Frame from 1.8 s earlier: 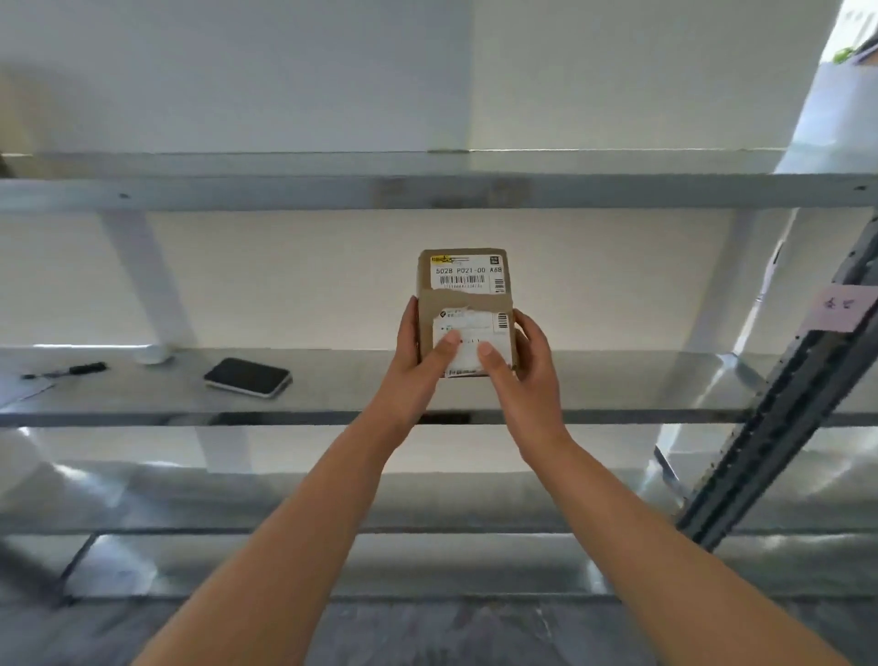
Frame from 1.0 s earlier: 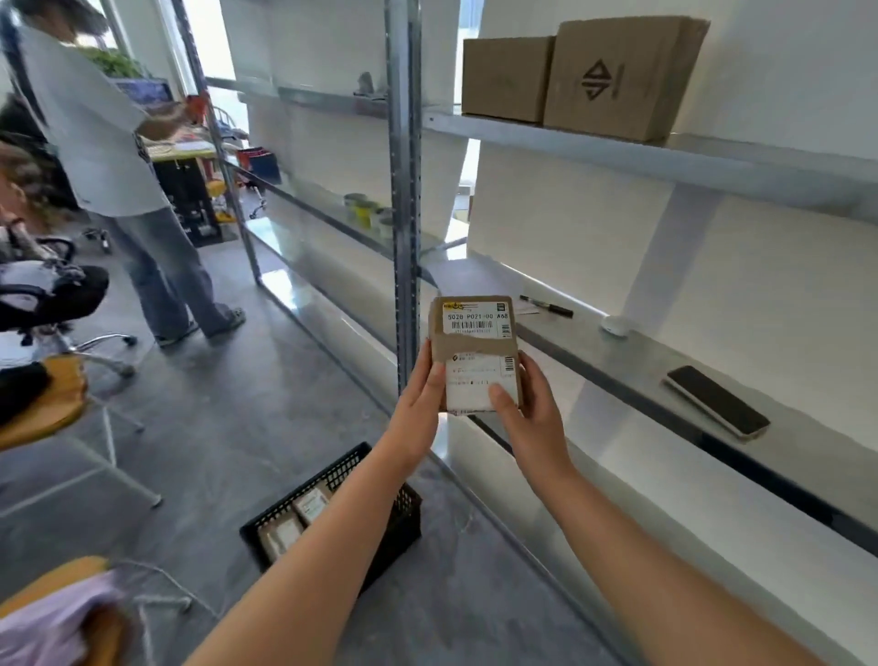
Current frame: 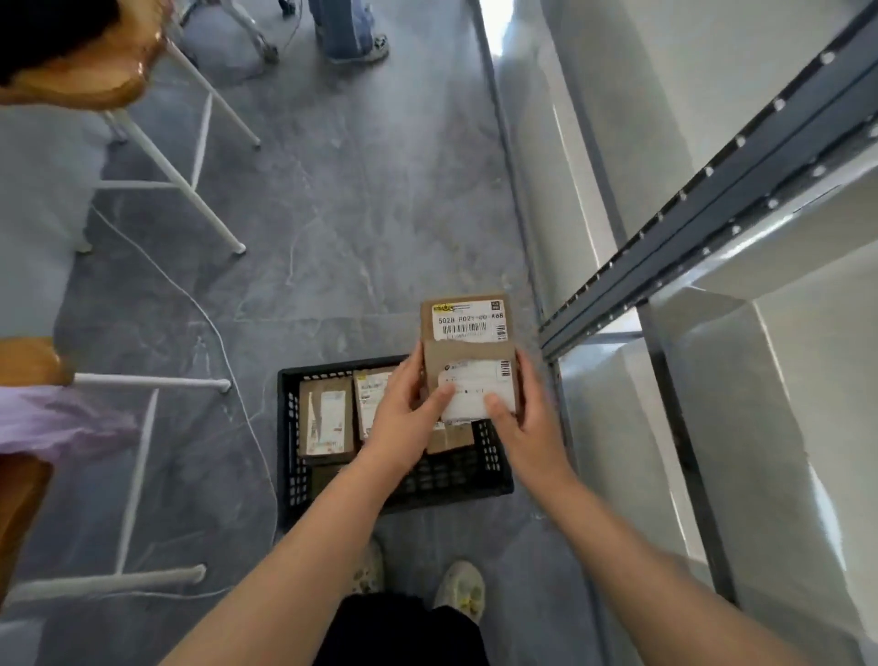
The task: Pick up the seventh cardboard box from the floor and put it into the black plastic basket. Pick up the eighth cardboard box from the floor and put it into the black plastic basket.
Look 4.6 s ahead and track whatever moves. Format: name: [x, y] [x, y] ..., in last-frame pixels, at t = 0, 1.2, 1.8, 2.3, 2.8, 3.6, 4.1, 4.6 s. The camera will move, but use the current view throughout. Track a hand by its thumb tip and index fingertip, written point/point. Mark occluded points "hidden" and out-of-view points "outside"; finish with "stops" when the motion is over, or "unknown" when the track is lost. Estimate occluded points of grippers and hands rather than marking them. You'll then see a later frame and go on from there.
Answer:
small cardboard box with yellow-marked torn label: [469, 357] [437, 396] stops
left hand: [461, 375]/[442, 329] [430, 402]/[434, 387] [738, 264]/[768, 252] unknown
right hand: [482, 390]/[508, 344] [471, 396]/[486, 380] [778, 335]/[813, 284] unknown

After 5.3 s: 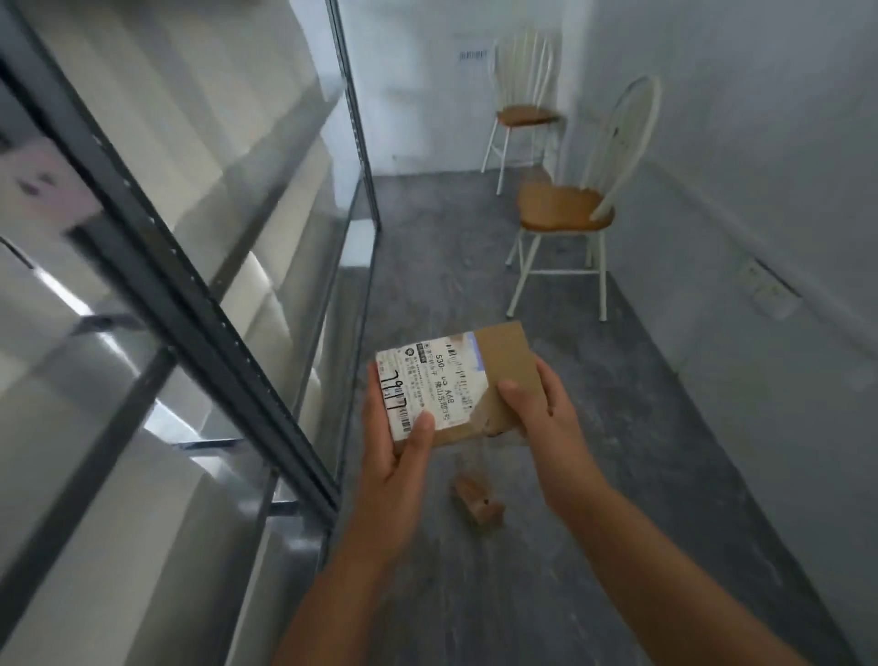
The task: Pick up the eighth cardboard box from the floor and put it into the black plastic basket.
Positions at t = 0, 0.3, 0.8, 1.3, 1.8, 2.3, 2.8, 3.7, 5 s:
flat cardboard box marked 7917: [457, 384] [434, 144] hidden hidden hidden hidden hidden hidden hidden
left hand: [426, 414]/[381, 360] [370, 118]/[227, 9] unknown
right hand: [493, 384]/[503, 353] [468, 89]/outside unknown

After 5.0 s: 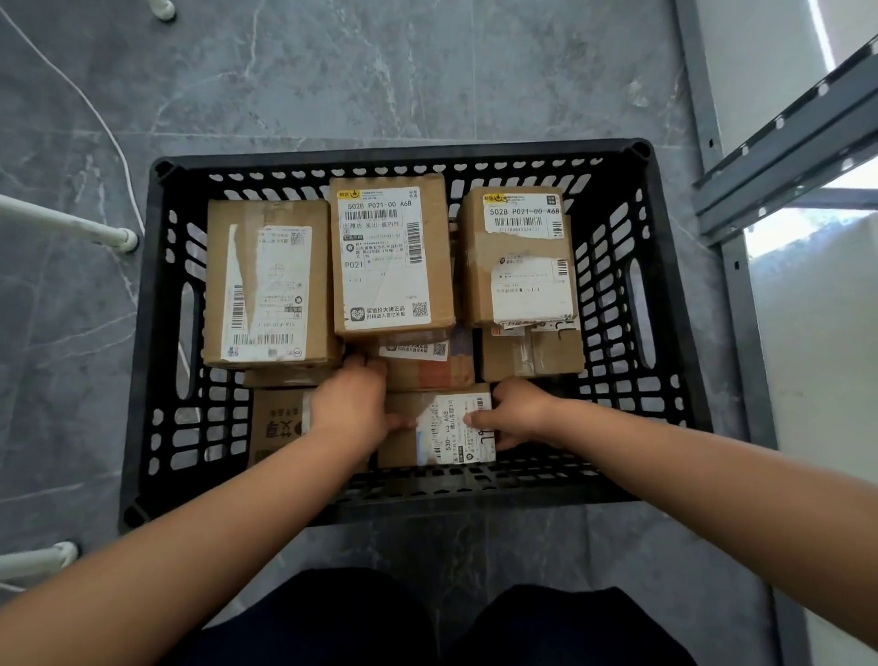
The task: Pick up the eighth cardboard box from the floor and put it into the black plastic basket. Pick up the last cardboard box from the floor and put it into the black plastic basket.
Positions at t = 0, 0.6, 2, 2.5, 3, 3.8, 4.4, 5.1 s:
left hand: [411, 416]/[375, 370] [564, 120]/[565, 99] unknown
right hand: [465, 421]/[469, 418] [582, 128]/[576, 101] unknown

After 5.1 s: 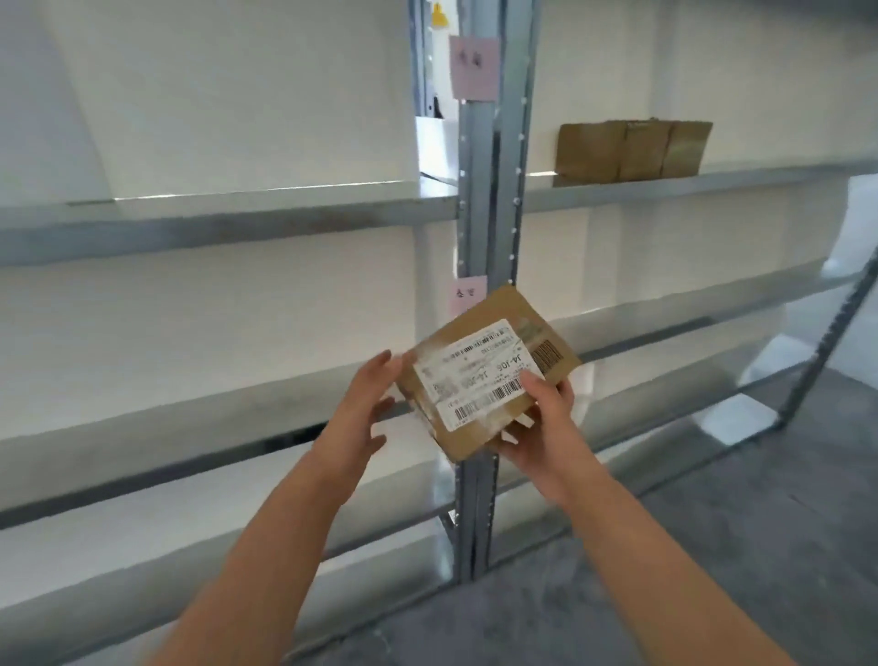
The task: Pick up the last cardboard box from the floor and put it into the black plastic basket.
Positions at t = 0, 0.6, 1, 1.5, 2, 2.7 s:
cardboard box with red stripe: [487, 372] outside outside hidden hidden outside
left hand: [405, 359]/[405, 349] outside unknown
right hand: [507, 377]/[527, 360] outside outside unknown

